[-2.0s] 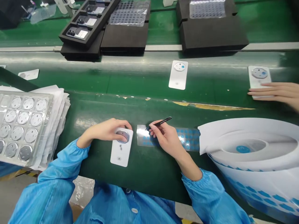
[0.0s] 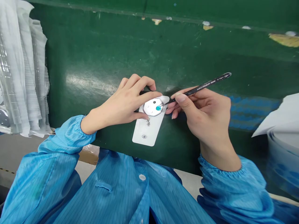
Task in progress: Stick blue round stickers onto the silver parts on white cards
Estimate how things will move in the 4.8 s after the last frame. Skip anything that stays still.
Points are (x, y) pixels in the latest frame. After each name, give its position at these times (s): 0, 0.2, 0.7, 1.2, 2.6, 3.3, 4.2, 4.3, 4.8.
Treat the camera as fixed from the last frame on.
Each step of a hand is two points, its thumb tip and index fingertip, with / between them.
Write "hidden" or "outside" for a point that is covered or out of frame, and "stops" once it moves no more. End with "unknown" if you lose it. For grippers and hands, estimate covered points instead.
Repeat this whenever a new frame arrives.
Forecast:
black tweezers: (197, 89) (196, 89) (197, 89) (197, 89) (200, 99) (197, 99) (184, 107) (177, 111) (171, 116)
white card with silver disc: (150, 121) (150, 121) (150, 120) (151, 121) (168, 120) (168, 121) (154, 105) (152, 106) (150, 107)
blue round sticker: (158, 108) (158, 108) (159, 108) (159, 108) (169, 103) hidden (159, 86) (158, 88) (156, 93)
left hand: (149, 116)/(161, 99) (150, 116)/(161, 99) (151, 116)/(161, 99) (150, 115)/(161, 99) (178, 122)/(169, 99) (175, 123)/(169, 98) (169, 95)/(155, 74) (170, 93)/(156, 76) (168, 98)/(149, 82)
right hand: (174, 93)/(171, 98) (173, 93)/(170, 98) (172, 93)/(170, 98) (172, 92)/(171, 98) (176, 109)/(172, 108) (173, 107)/(174, 112) (163, 116)/(160, 109) (158, 116)/(157, 113) (155, 118)/(157, 114)

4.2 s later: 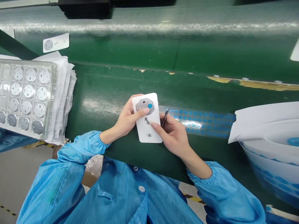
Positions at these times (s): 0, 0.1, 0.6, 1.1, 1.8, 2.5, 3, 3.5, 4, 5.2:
black tweezers: (165, 118) (161, 121) (158, 125) (158, 120) (160, 118) (212, 91) (193, 102) (180, 108) (180, 106) (170, 103)
white card with silver disc: (148, 118) (146, 119) (144, 120) (141, 115) (138, 107) (236, 13) stops
white card with silver disc: (56, 43) (56, 43) (56, 43) (56, 43) (56, 43) (80, 39) (87, 34) (149, 126) (144, 128) (143, 123)
blue round sticker: (150, 106) (149, 107) (148, 110) (142, 102) (134, 93) outside outside outside outside hidden
blue round sticker: hidden hidden hidden hidden hidden hidden hidden hidden (157, 117) (150, 117)
left hand: (152, 110)/(145, 98) (151, 108)/(145, 99) (151, 111)/(141, 103) (143, 103)/(136, 96) (129, 89)/(125, 79) (95, 45)/(87, 37) (86, 16)/(69, 13) (150, 122)/(157, 107) (143, 128)/(151, 111) (147, 127)/(153, 111)
right hand: (152, 124)/(151, 120) (149, 125)/(149, 124) (148, 127)/(149, 124) (149, 126)/(146, 123) (151, 121)/(155, 128) (207, 90)/(193, 87) (181, 105)/(174, 107) (171, 111)/(168, 114) (169, 108)/(168, 111) (156, 105)/(159, 109)

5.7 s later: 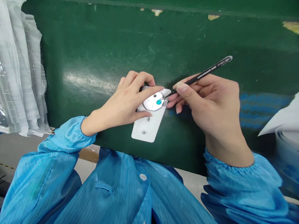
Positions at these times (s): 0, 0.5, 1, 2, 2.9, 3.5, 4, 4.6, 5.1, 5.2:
black tweezers: (198, 78) (198, 78) (204, 89) (189, 95) (174, 111) (172, 107) (163, 113) (158, 112) hidden outside
white card with silver disc: (150, 115) (150, 115) (150, 117) (169, 134) (145, 118) (137, 106) (132, 109) (125, 91) hidden hidden
blue round sticker: (159, 102) (159, 102) (159, 103) (168, 107) (152, 89) (142, 78) hidden hidden hidden hidden
left hand: (152, 115)/(166, 92) (151, 114)/(165, 92) (155, 117)/(167, 87) (170, 123)/(163, 89) (161, 94)/(150, 89) (147, 79)/(140, 74) (143, 75)/(141, 68) (121, 48)/(118, 54) (121, 44)/(121, 46) (119, 27)/(116, 26)
right hand: (172, 82)/(174, 88) (171, 83)/(174, 88) (174, 95)/(173, 95) (163, 105)/(165, 109) (152, 114)/(154, 101) (152, 116)/(149, 96) (147, 117)/(145, 101) (147, 112)/(148, 121) unknown

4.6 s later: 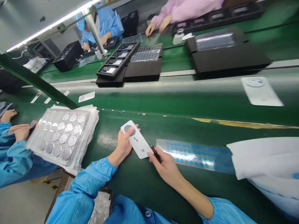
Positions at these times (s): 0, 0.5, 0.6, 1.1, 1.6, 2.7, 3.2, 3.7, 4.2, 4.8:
black tweezers: (156, 154) (192, 103) (191, 109) (194, 148) (201, 149) (182, 150) (172, 141) (172, 141) (172, 141) (181, 142)
white card with silver disc: (137, 139) (176, 91) (178, 93) stops
white card with silver disc: (86, 97) (86, 97) (86, 97) (89, 97) (111, 99) (153, 163) (153, 162) stops
blue round sticker: hidden hidden hidden hidden hidden (167, 155) (157, 150) stops
left hand: (136, 127)/(134, 126) (135, 125)/(135, 125) (135, 120)/(133, 119) (107, 95)/(102, 94) (113, 98)/(103, 92) (154, 161)/(157, 144) (155, 159)/(157, 145) (155, 157)/(157, 145) (156, 158)/(158, 145) (152, 154)/(156, 143)
right hand: (149, 152)/(152, 162) (182, 102)/(181, 107) (179, 109)/(182, 108) (186, 149)/(186, 143) (192, 145)/(187, 141) (173, 151)/(171, 154) (163, 141)/(163, 146) (162, 142)/(163, 146) (162, 142)/(163, 146) (170, 141)/(170, 145)

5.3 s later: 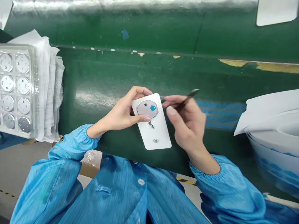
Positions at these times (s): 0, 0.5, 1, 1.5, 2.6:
black tweezers: (184, 103) (172, 105) (171, 105) (169, 108) (154, 117)
white card with silver disc: (152, 121) (156, 122) (155, 123) (149, 114) (131, 107)
blue round sticker: (153, 108) (156, 111) (156, 110) (152, 101) hidden
left hand: (153, 121)/(149, 97) (158, 123)/(153, 99) (158, 122)/(153, 99) (154, 111)/(145, 90) (133, 89)/(125, 86)
right hand: (168, 107)/(165, 102) (155, 112)/(159, 117) (155, 112)/(159, 116) (153, 116)/(152, 112) (144, 120)/(142, 121)

